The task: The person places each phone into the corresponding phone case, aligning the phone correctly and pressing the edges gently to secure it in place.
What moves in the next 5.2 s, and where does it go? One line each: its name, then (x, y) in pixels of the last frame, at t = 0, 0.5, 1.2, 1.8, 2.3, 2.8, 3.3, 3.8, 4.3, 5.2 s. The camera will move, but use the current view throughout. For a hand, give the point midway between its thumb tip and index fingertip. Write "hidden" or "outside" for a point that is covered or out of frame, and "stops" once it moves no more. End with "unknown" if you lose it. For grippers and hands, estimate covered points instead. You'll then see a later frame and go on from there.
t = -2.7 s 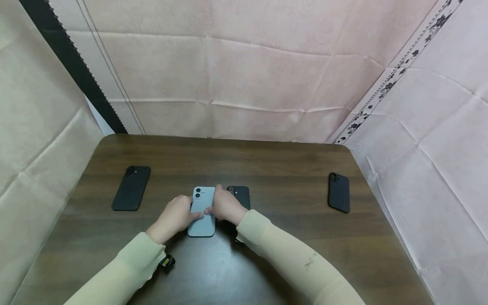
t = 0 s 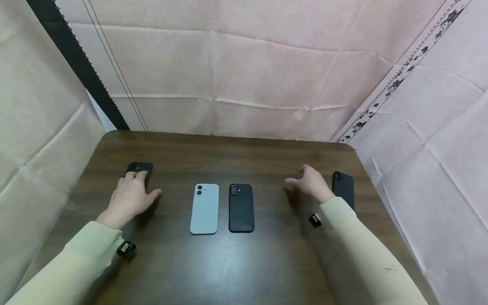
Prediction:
black phone: (138, 174) (138, 174) (139, 176) (141, 175) (141, 176) (138, 177) (137, 184) (142, 191) (146, 182) (172, 181)
black phone case: (344, 189) (344, 189) (339, 179) (340, 179) (340, 178) (338, 178) (336, 179) (336, 182) (335, 182) (308, 177)
left hand: (151, 182) (141, 181) (134, 183) (134, 182) (134, 180) (133, 182) (131, 185) (134, 185) (138, 173) (163, 172)
right hand: (291, 177) (318, 177) (338, 183) (341, 185) (340, 186) (340, 186) (339, 181) (345, 179) (346, 174) (313, 167)

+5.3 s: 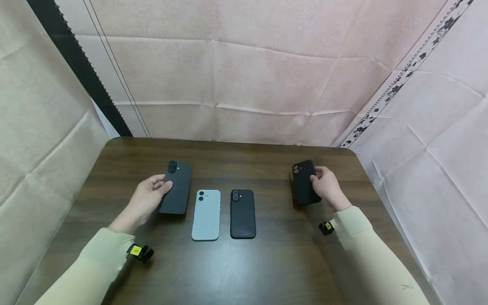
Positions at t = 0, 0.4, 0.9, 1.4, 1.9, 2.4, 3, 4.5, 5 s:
black phone: (176, 188) (184, 188) (197, 189) (208, 192) (217, 193) (219, 196) (218, 196) (215, 197) (227, 194)
black phone case: (306, 182) (292, 180) (273, 180) (251, 183) (240, 186) (236, 190) (233, 191) (230, 193) (228, 193)
left hand: (167, 178) (175, 179) (188, 182) (197, 186) (206, 187) (212, 186) (212, 186) (218, 188) (219, 189)
right hand: (311, 171) (298, 169) (278, 167) (257, 171) (246, 174) (240, 179) (238, 180) stops

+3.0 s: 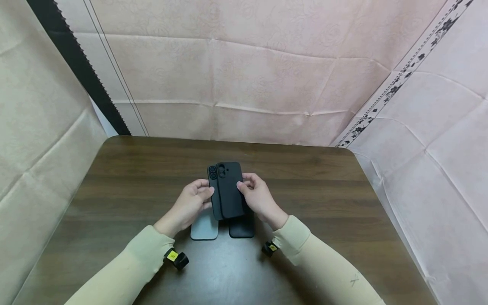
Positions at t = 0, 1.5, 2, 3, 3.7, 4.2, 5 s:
black phone: (217, 195) (214, 197) (226, 193) (228, 196) (229, 198) stops
black phone case: (232, 190) (229, 192) (227, 193) (228, 196) (229, 198) stops
left hand: (211, 185) (217, 187) (218, 188) (219, 188) (221, 190) (221, 190) (216, 176)

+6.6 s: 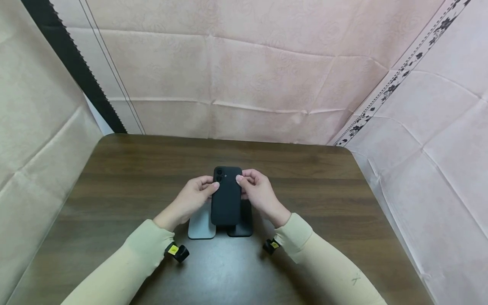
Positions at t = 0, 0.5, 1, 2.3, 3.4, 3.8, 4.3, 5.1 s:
black phone: (226, 196) (225, 196) (225, 197) (236, 185) (238, 183) (239, 182) (235, 187) (231, 190)
black phone case: (226, 196) (225, 196) (225, 197) (236, 185) (238, 183) (239, 182) (235, 187) (231, 190)
left hand: (217, 182) (217, 182) (218, 183) (223, 199) (225, 195) (225, 200) (223, 196) (220, 191)
right hand: (235, 177) (234, 177) (235, 177) (246, 168) (250, 166) (251, 165) (245, 170) (241, 173)

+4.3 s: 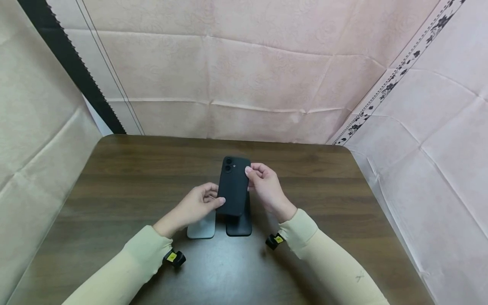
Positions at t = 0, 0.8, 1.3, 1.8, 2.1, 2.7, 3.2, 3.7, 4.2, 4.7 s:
black phone: (233, 186) (230, 190) (225, 186) (220, 178) (219, 177) (218, 175) (219, 177) (217, 173) stops
black phone case: (233, 186) (230, 190) (225, 186) (220, 178) (219, 177) (218, 175) (219, 177) (217, 173) stops
left hand: (222, 196) (219, 190) (215, 188) (211, 182) (210, 181) (208, 180) stops
right hand: (243, 169) (239, 172) (235, 179) (230, 191) (229, 193) stops

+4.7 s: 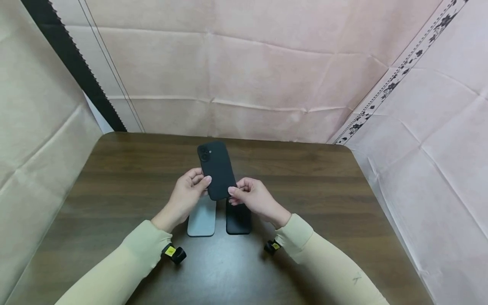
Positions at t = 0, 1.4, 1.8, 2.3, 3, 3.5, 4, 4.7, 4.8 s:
black phone: (217, 171) (227, 185) (226, 188) (221, 178) (231, 185) (255, 194) (270, 204) (273, 210) (273, 209)
black phone case: (217, 171) (227, 185) (226, 188) (221, 178) (231, 185) (255, 194) (270, 204) (273, 210) (273, 209)
left hand: (209, 175) (216, 186) (215, 187) (210, 180) (220, 186) (243, 192) (259, 200) (268, 214) (268, 214)
right hand: (229, 193) (234, 179) (234, 180) (230, 188) (242, 182) (264, 188) (276, 199) (274, 208) (274, 208)

